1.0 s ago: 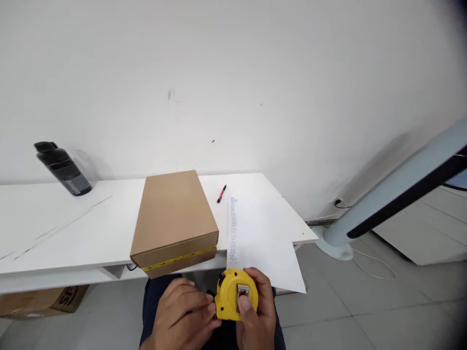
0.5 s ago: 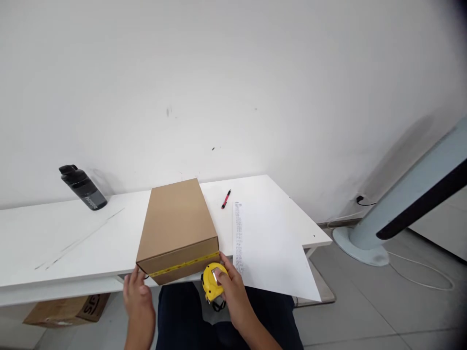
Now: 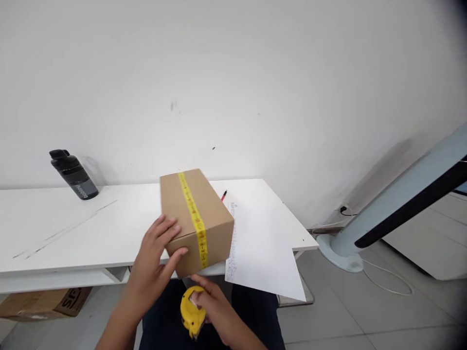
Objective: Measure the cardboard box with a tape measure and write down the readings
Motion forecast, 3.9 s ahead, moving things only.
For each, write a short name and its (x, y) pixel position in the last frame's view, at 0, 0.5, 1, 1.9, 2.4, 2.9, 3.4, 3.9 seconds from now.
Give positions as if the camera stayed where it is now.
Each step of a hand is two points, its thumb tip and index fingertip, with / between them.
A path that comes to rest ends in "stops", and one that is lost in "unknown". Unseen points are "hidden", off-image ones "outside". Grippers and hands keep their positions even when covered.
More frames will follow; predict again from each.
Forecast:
yellow tape measure: (210, 277) (216, 271) (256, 212) (257, 213) (257, 213) (254, 214) (259, 272) (241, 309)
left hand: (178, 246)/(178, 225) (189, 294)/(193, 288) (155, 236)/(157, 227) (171, 238)/(169, 227) (173, 233)/(178, 220) (168, 236)/(176, 227) (199, 285)/(200, 288) (240, 315)/(228, 321)

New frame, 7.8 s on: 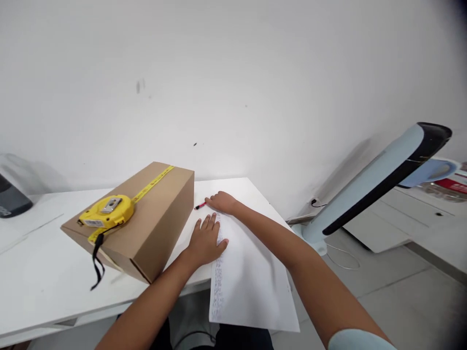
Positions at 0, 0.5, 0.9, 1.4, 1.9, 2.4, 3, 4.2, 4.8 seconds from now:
red and black pen: (204, 204) (228, 204) (228, 206) (225, 209) (226, 209) (228, 208) (230, 208) (231, 209) (225, 217)
left hand: (226, 239)/(219, 223) (213, 232)/(213, 224) (217, 230)/(210, 211) (217, 231)/(211, 212) (217, 230)/(211, 212) (217, 231)/(211, 213) (217, 230)/(211, 213) (217, 230)/(211, 213) (211, 233)/(208, 220)
right hand: (212, 205)/(210, 201) (225, 198)/(221, 198) (217, 211)/(219, 214) (217, 214)/(218, 216) (218, 213)/(219, 216) (218, 213)/(219, 216) (219, 213)/(220, 215) (220, 213)/(221, 216) (231, 212)/(221, 206)

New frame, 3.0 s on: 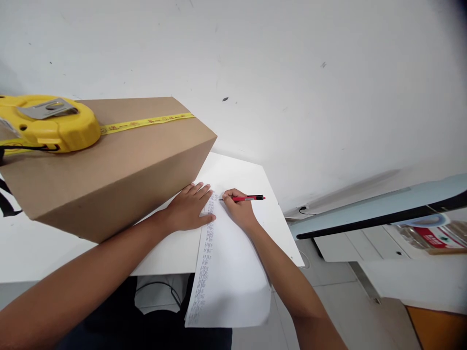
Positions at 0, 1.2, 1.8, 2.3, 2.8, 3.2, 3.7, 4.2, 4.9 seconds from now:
brown cardboard box with yellow tape: (111, 163) (111, 163) (111, 163) (111, 163) (96, 189) (93, 210) (140, 203) (147, 212) (148, 220)
yellow tape measure: (53, 123) (53, 123) (53, 123) (53, 123) (44, 141) (109, 183) (184, 214) (222, 215) (219, 224)
red and black pen: (243, 198) (242, 199) (228, 203) (235, 209) stops
left hand: (214, 216)/(211, 192) (214, 216)/(211, 192) (207, 218)/(207, 200) outside/(137, 331) outside outside outside/(66, 194) (7, 245)/(73, 205) (32, 300)/(60, 238)
right hand: (224, 197)/(223, 200) (224, 197)/(224, 201) (234, 198)/(225, 188) (236, 187)/(229, 170) outside/(52, 91) (70, 206)/(100, 143) (164, 237)/(196, 191) (231, 232)/(219, 208) (232, 235)/(212, 215)

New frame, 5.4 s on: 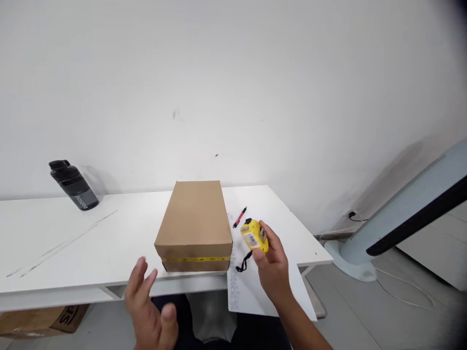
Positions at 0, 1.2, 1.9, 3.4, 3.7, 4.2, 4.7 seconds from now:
yellow tape measure: (254, 236) (254, 268) (250, 230) (249, 229) (249, 229) (249, 227) (255, 344)
left hand: (166, 302)/(149, 266) (155, 265)/(153, 264) (158, 234)/(157, 233) (159, 233)/(150, 249) (157, 232)/(150, 248) (155, 232)/(148, 249) (230, 332)/outside
right hand: (250, 248)/(255, 226) (247, 278)/(253, 244) (251, 237)/(252, 216) (248, 236)/(249, 213) (248, 235)/(249, 213) (249, 236)/(249, 213) outside/(261, 309)

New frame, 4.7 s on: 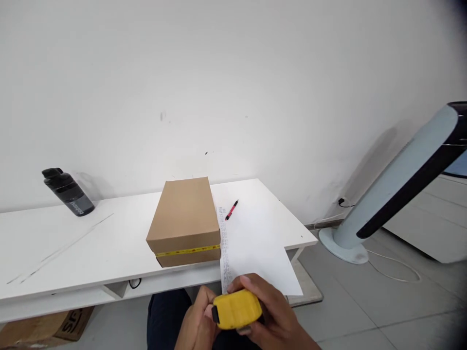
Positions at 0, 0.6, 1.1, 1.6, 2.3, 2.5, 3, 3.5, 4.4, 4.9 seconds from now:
brown cardboard box with yellow tape: (185, 221) (182, 223) (161, 224) (167, 220) (176, 223) stops
yellow tape measure: (236, 309) (232, 267) (185, 270) (219, 210) (179, 249) (179, 239) (236, 190) (234, 199) (242, 199) (217, 256)
left hand: (214, 300)/(219, 321) (186, 262)/(162, 243) (128, 251)/(110, 234) (160, 251)/(152, 231) (172, 279)/(158, 267) (157, 260)/(161, 252) (122, 250)/(125, 244) (131, 251)/(132, 245) (128, 255)/(114, 242) (204, 268)/(184, 245)
right hand: (247, 327)/(242, 280) (229, 248)/(231, 228) (185, 254)/(202, 221) (216, 200)/(211, 205) (184, 245)/(177, 233) (178, 247)/(174, 226) (245, 184)/(240, 179) (244, 195)/(238, 189) (256, 196)/(248, 189) (227, 253)/(219, 238)

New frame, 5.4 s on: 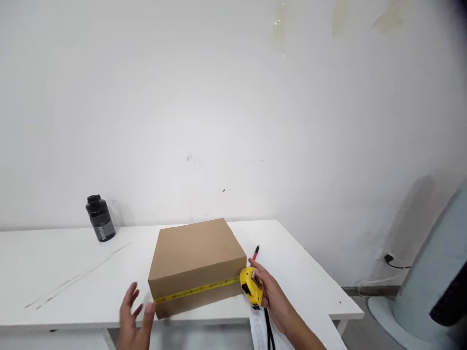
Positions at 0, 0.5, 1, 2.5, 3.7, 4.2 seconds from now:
brown cardboard box with yellow tape: (197, 265) (200, 279) (205, 269) (202, 257) stops
yellow tape measure: (252, 287) (271, 288) (280, 251) (265, 312) outside (212, 337)
left hand: (148, 307)/(132, 289) (149, 307)/(158, 290) (162, 320)/(163, 288) (170, 228)/(170, 227) (190, 222)/(184, 229) (190, 223)/(180, 230)
right hand: (256, 266)/(249, 259) (259, 268)/(250, 266) (270, 241)/(259, 246) (256, 320)/(270, 296) outside/(207, 338) (199, 349)/(211, 322)

